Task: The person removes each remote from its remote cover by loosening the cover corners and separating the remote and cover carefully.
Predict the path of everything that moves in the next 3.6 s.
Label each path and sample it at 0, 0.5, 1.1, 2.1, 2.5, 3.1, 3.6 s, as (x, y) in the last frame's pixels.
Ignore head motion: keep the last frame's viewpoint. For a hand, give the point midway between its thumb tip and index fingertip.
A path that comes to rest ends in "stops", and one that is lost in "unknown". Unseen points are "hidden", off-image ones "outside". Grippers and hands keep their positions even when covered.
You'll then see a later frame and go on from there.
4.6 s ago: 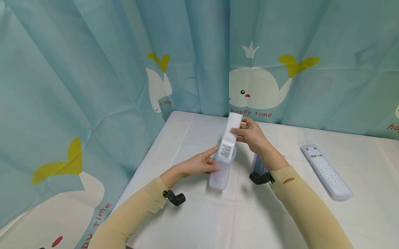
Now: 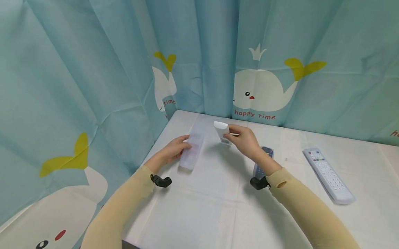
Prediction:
white remote control: (223, 131) (214, 141) (212, 147) (213, 150) stops
left hand: (191, 141) (192, 140) (194, 140) (194, 141) (193, 142) (191, 135) (202, 132)
right hand: (223, 132) (217, 141) (214, 149) (215, 156) (216, 157) (221, 153) (238, 146)

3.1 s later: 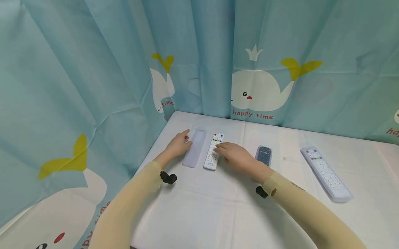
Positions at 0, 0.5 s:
left hand: (190, 136) (201, 133)
right hand: (220, 153) (236, 146)

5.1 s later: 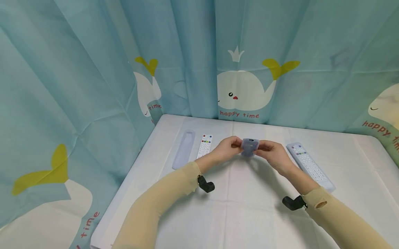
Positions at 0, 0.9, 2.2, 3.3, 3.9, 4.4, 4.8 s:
black remote in translucent cover: (249, 147) (248, 155) (246, 171) (246, 156) stops
left hand: (244, 148) (242, 154) (243, 165) (243, 150) (244, 146) (247, 147) (247, 148)
right hand: (254, 149) (251, 156) (253, 162) (254, 146) (255, 142) (255, 140) (256, 139)

